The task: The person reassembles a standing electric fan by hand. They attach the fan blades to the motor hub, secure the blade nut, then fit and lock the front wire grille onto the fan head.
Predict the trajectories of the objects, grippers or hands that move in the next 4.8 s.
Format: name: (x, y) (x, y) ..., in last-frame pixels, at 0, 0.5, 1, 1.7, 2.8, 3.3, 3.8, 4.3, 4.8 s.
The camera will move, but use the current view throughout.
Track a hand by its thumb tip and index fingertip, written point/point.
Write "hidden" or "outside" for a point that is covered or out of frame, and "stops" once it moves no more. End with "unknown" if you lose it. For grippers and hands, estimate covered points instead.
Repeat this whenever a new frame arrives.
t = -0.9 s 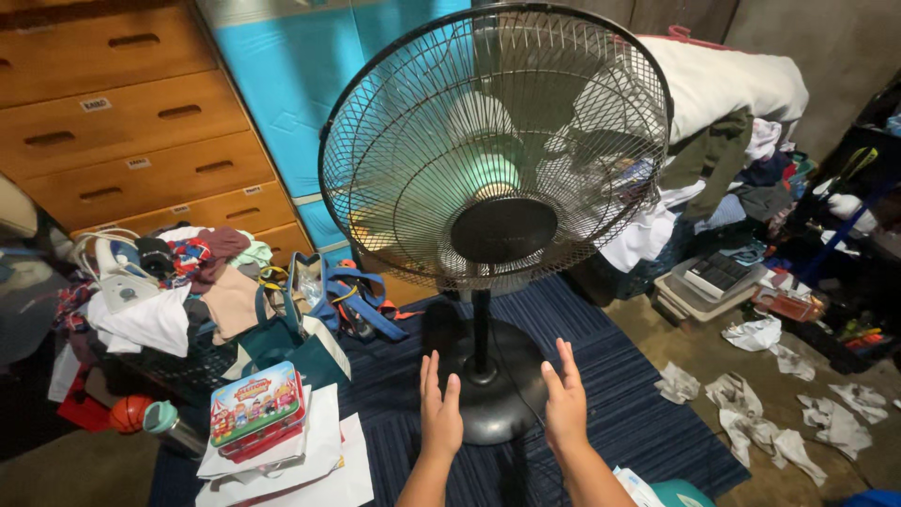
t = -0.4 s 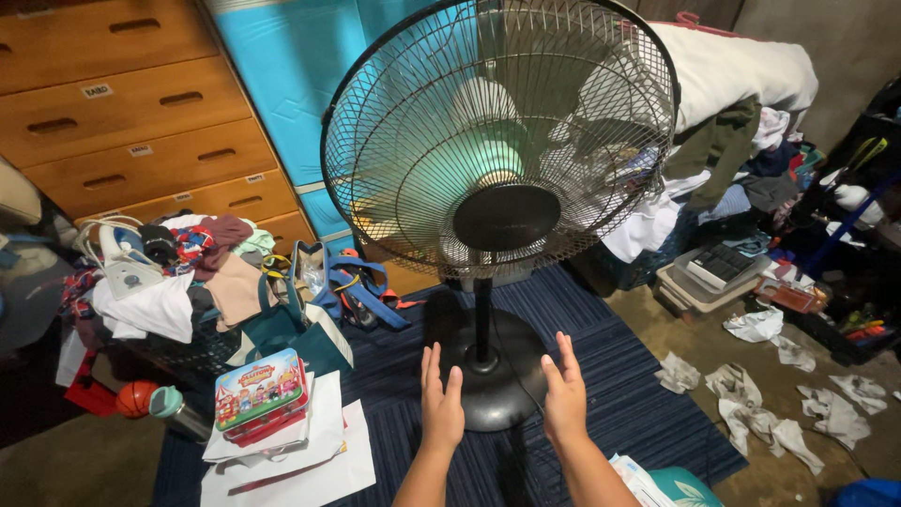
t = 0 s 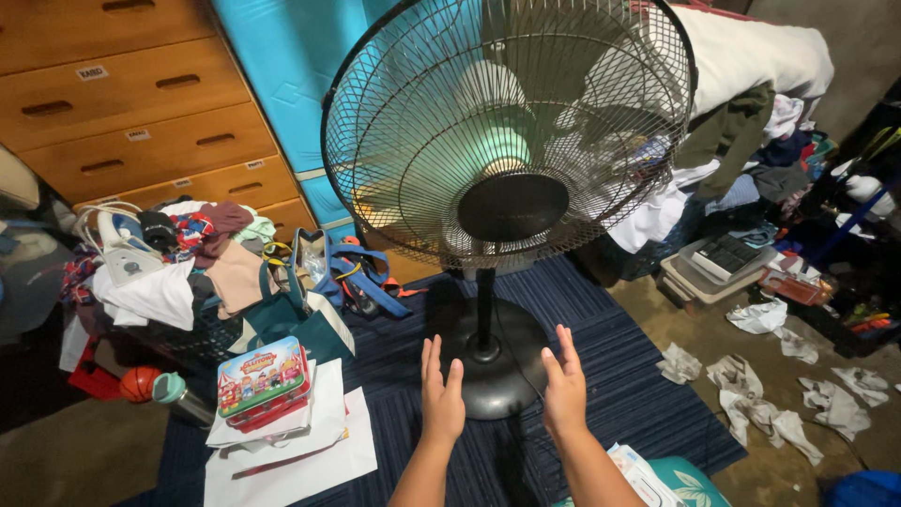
black standing electric fan: (503, 211) (503, 211) (503, 211) (511, 224) (511, 243) (513, 238) (517, 228) (508, 205) (508, 205)
left hand: (456, 362)/(438, 335) (457, 365)/(439, 338) (461, 368)/(449, 345) (448, 372)/(451, 362) (448, 339)/(420, 309) (451, 344)/(430, 317) (448, 347)/(432, 323) (413, 344)/(408, 339) (438, 334)/(439, 312)
right hand: (546, 352)/(558, 327) (544, 354)/(556, 329) (530, 355)/(532, 337) (492, 271)/(490, 252) (504, 251)/(484, 244) (504, 246)/(484, 239) (490, 268)/(491, 257) (512, 338)/(504, 323) (520, 343)/(512, 318)

